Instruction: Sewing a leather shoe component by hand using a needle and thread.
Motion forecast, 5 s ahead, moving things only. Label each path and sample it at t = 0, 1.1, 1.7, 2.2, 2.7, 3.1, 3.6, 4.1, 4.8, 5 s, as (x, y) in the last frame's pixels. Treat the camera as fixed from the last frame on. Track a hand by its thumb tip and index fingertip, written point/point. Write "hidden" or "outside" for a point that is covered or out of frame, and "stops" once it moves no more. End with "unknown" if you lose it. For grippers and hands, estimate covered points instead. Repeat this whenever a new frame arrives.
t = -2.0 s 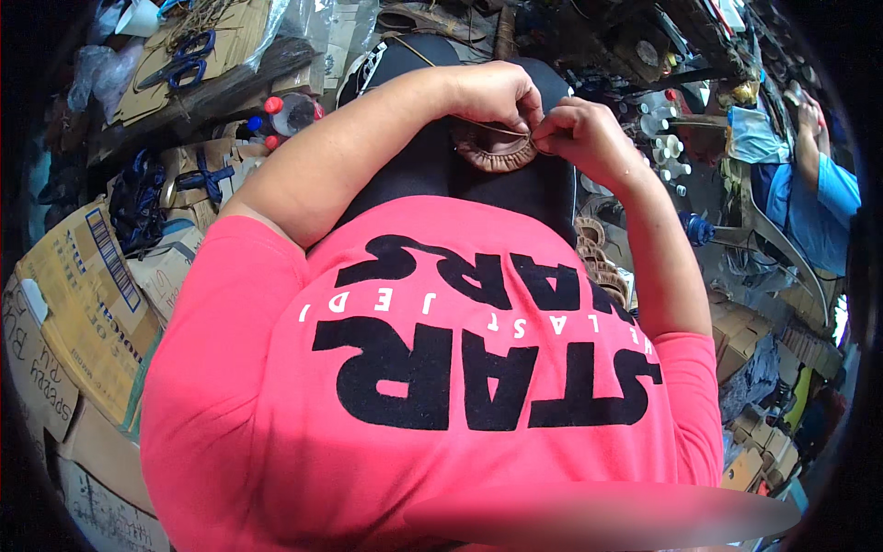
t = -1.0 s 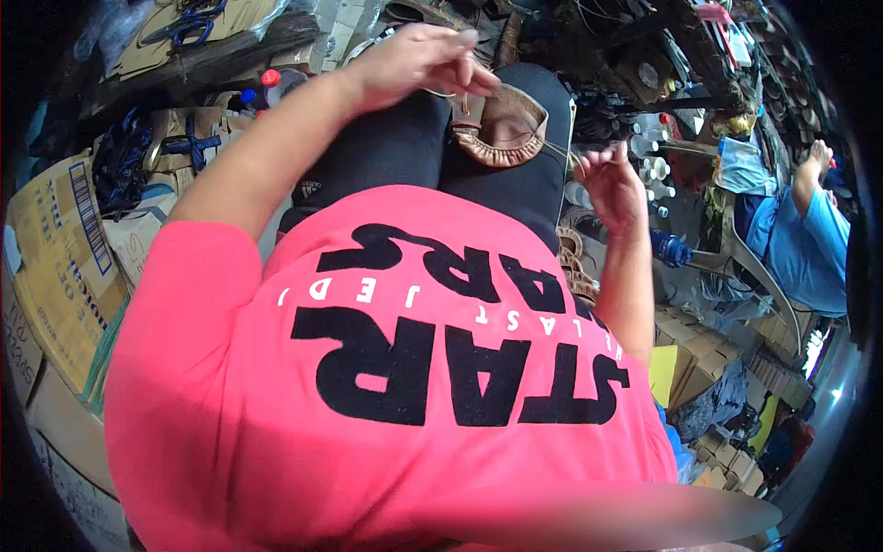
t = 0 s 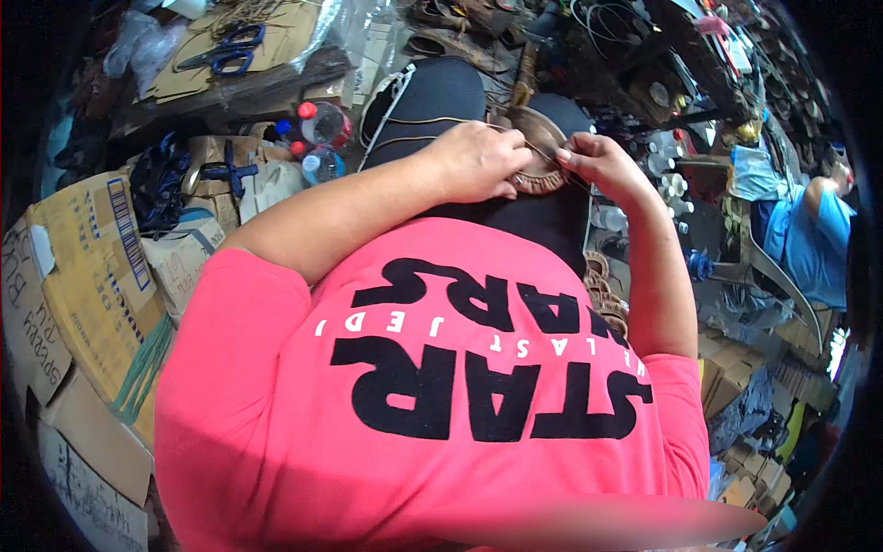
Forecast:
brown leather shoe upper: (535, 152) (521, 164) (519, 165) (521, 164) (519, 164) (529, 158) stops
tan sewing thread: (524, 142) (555, 169) (552, 166) (556, 171) (553, 168) (549, 158) (546, 163) (548, 169) (475, 103) (472, 99)
metal sewing needle: hidden hidden hidden hidden hidden (527, 148) (540, 160) (545, 164) (556, 168) (560, 169)
left hand: (508, 192)/(513, 165) (549, 157)/(558, 157) (549, 157)/(561, 161) (545, 163)/(561, 160) (548, 163)/(561, 159) (494, 133)/(540, 131) (513, 148)/(532, 146) (519, 151)/(537, 152) (535, 165)/(540, 161) (533, 168)/(541, 162)
right hand: (554, 154)/(564, 166) (581, 191)/(576, 179) (571, 191)/(567, 174) (574, 180)/(564, 165) (562, 178)/(562, 167) (569, 193)/(561, 173) (582, 188)/(558, 167) (574, 185)/(558, 167) (557, 173)/(555, 166) (556, 174)/(558, 172)

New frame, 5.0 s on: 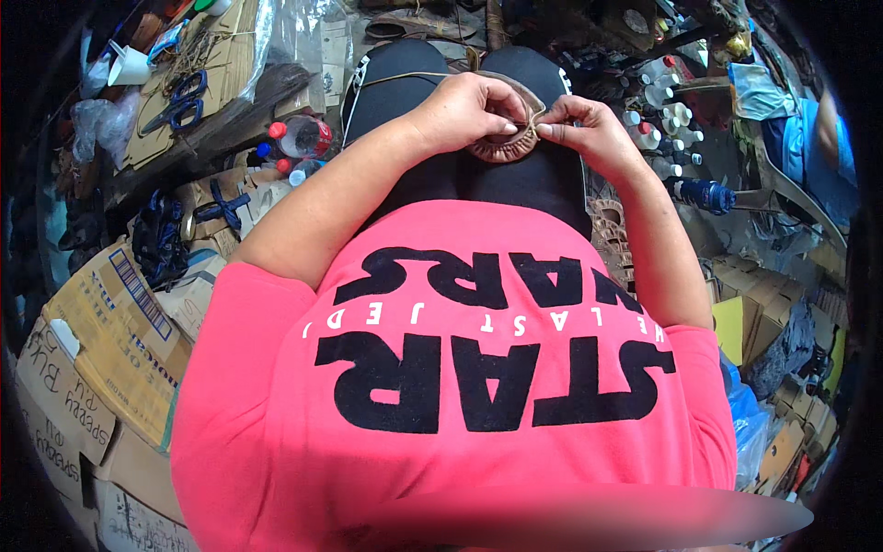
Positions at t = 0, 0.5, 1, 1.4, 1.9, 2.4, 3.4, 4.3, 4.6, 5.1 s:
brown leather shoe upper: (510, 124) (510, 119) (520, 124) (503, 121) (504, 151) (504, 151) (498, 126) (494, 135) (491, 137) (501, 128)
tan sewing thread: (430, 75) (533, 122) (557, 119) (410, 69) (580, 142) (524, 120) (387, 71) (388, 68) (502, 123) (533, 131)
metal sewing needle: (543, 124) (552, 125) hidden hidden hidden hidden (550, 108) (534, 129) (527, 127) (515, 124)
metal sewing needle: hidden (501, 114) hidden hidden hidden hidden hidden hidden hidden (541, 131)
left hand: (512, 129)/(521, 121) (494, 114)/(493, 107) (515, 120)/(517, 114) (486, 117)/(488, 111) (566, 125)/(557, 140) (113, 136)/(105, 135) (515, 114)/(522, 99) (512, 130)/(531, 128) (510, 118)/(532, 108) (498, 110)/(501, 87)
right hand: (539, 130)/(542, 127) (561, 136)/(564, 131) (607, 90)/(613, 86) (557, 127)/(552, 125) (635, 42)/(608, 49) (723, 224)/(727, 217) (571, 116)/(563, 102) (560, 143)/(544, 135) (547, 132)/(533, 128) (551, 131)/(550, 134)

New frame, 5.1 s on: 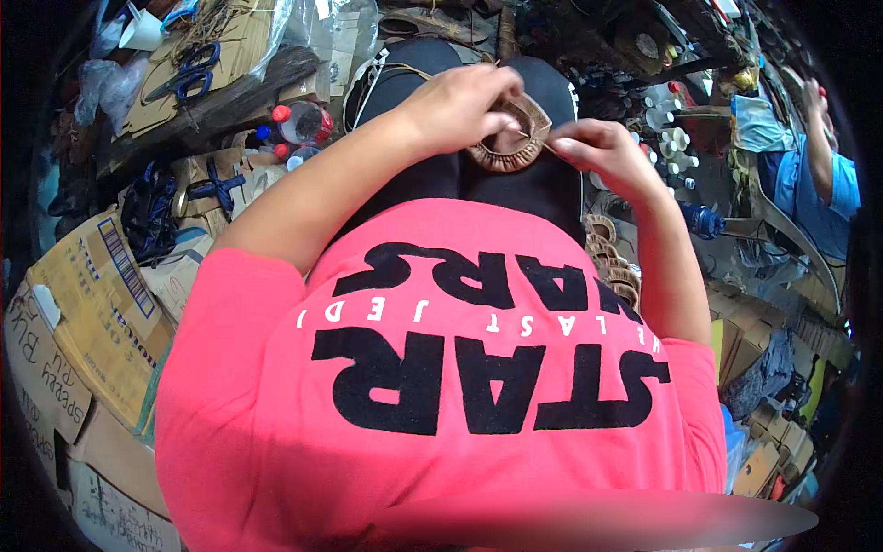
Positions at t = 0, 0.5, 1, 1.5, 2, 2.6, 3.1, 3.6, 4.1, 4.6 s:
tan sewing thread: (538, 142) (544, 142) (547, 144) (418, 73) (544, 146) (524, 130) (524, 130) (542, 140) (531, 125) (526, 131)
metal sewing needle: (521, 134) hidden hidden hidden hidden hidden hidden hidden (522, 123) (503, 129)
left hand: (507, 118)/(512, 96) outside/(426, 18) outside/(367, 1) (545, 139)/(534, 124) (541, 128)/(547, 127) (535, 128)/(545, 128) (536, 128)/(544, 127) (531, 135)/(549, 130) (472, 117)/(507, 112) (475, 130)/(488, 122)
right hand: (556, 145)/(554, 147) (643, 215)/(642, 218) (688, 214)/(687, 207) (555, 160)/(568, 163) (584, 168)/(571, 150) (569, 163)/(560, 146) (565, 154)/(553, 141) (571, 144)/(556, 137) (560, 165)/(548, 145) (571, 167)/(548, 142)

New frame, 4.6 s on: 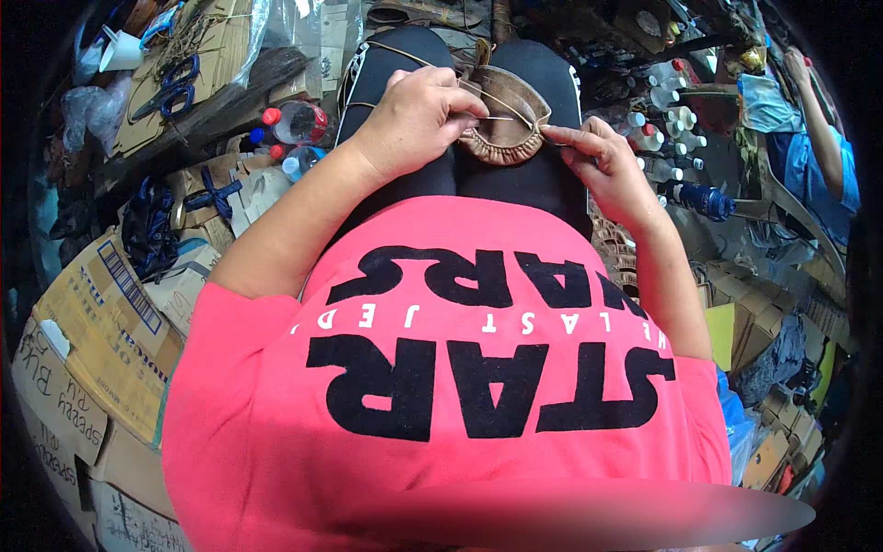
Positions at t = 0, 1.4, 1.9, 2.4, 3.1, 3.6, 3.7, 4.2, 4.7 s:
brown leather shoe upper: (506, 120) (509, 121) (510, 122) (511, 126) (517, 122) (534, 130) (530, 126) (505, 118) (505, 118)
tan sewing thread: (524, 119) (526, 119) (525, 120) (526, 117) (538, 125) (560, 121) (559, 119) (532, 121) (555, 150)
metal sewing needle: (499, 119) (520, 124) (525, 127) (537, 125) (553, 121) hidden hidden hidden hidden
left hand: (471, 120)/(484, 112) (487, 115)/(507, 114) (495, 120)/(512, 119) (498, 129)/(511, 118) (496, 117)/(495, 108) (518, 125)/(517, 118) (516, 124)/(515, 117) (398, 99)/(399, 95) (531, 178)/(508, 184)
right hand: (574, 154)/(549, 129) (578, 146)/(545, 126) (568, 143)/(543, 125) (555, 143)/(540, 123) (564, 128)/(565, 127) (602, 99)/(609, 96) (611, 94)/(613, 88) (609, 138)/(609, 134) (578, 102)/(552, 121)

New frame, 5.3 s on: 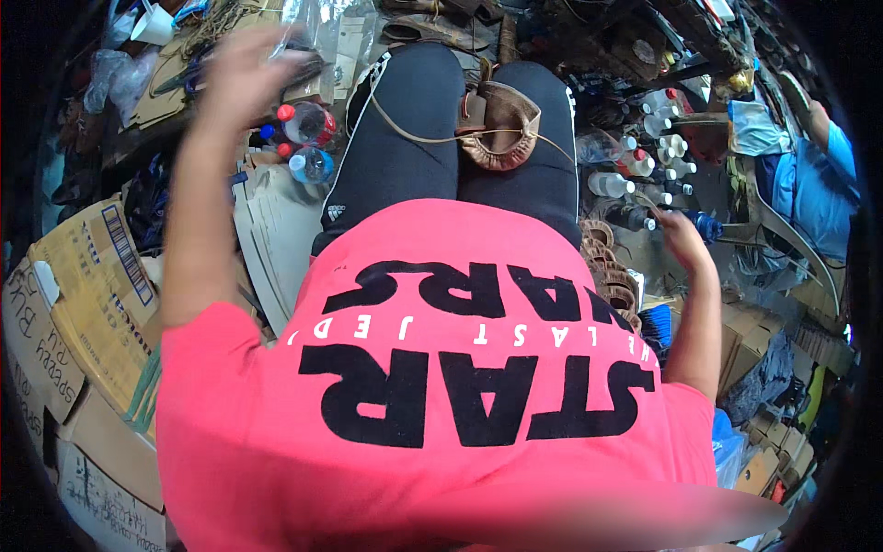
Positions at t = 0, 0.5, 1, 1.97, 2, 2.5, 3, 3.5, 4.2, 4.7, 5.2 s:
brown leather shoe upper: (498, 127) (503, 140) (501, 143) (498, 128) (498, 128) (498, 128) (505, 131) (508, 107) (524, 118) (501, 123) (501, 126)
tan sewing thread: (524, 132) (525, 134) (499, 143) (532, 135) (531, 135) (542, 142) (381, 94) (377, 88) (396, 89) (527, 132) (506, 143)
left hand: (288, 52)/(287, 24) (527, 131)/(529, 123) (523, 139)/(534, 136) (400, 67)/(399, 83) (405, 43)/(413, 64) (357, 23)/(369, 47) (475, 152)/(486, 141) (485, 140)/(489, 126) (508, 167)/(509, 143) (539, 118)/(538, 113) (536, 122)/(549, 124)
right hand: (661, 229)/(647, 212) (562, 138)/(559, 129) (562, 158)/(550, 144) (724, 198)/(711, 181) (703, 196)/(692, 184) (693, 227)/(674, 218) (527, 122)/(535, 100) (542, 132)/(541, 141) (556, 147)/(562, 154) (615, 157)/(623, 173) (576, 148)/(566, 137)

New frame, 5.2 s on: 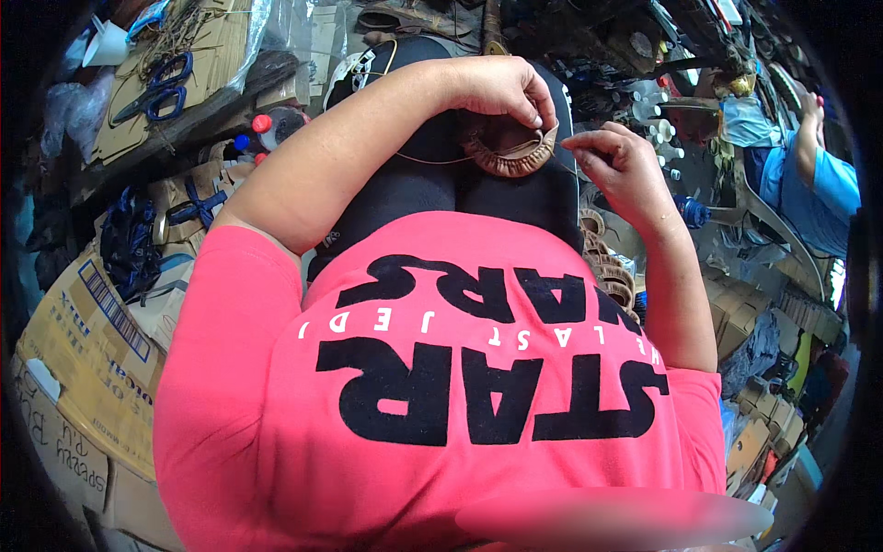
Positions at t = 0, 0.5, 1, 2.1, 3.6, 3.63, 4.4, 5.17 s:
brown leather shoe upper: (509, 142) (507, 142) (510, 142) (518, 136) (522, 140) (523, 140) (527, 145) (510, 132)
tan sewing thread: (506, 152) (506, 149) (507, 148) (534, 143) (536, 137) (536, 137) (558, 151) (523, 140)
left hand: (538, 130)/(549, 129) (537, 130)/(548, 129) (528, 139)/(541, 133) (502, 143)/(511, 134) (522, 145)/(526, 135) (521, 144)/(525, 134) (521, 144)/(520, 138) (413, 116)/(414, 114)
right hand: (580, 158)/(569, 146) (572, 153)/(560, 140) (554, 152)/(545, 140) (569, 178)/(549, 154) (545, 153)/(539, 142) (544, 152)/(540, 143) (606, 150)/(604, 151) (593, 169)/(591, 166)

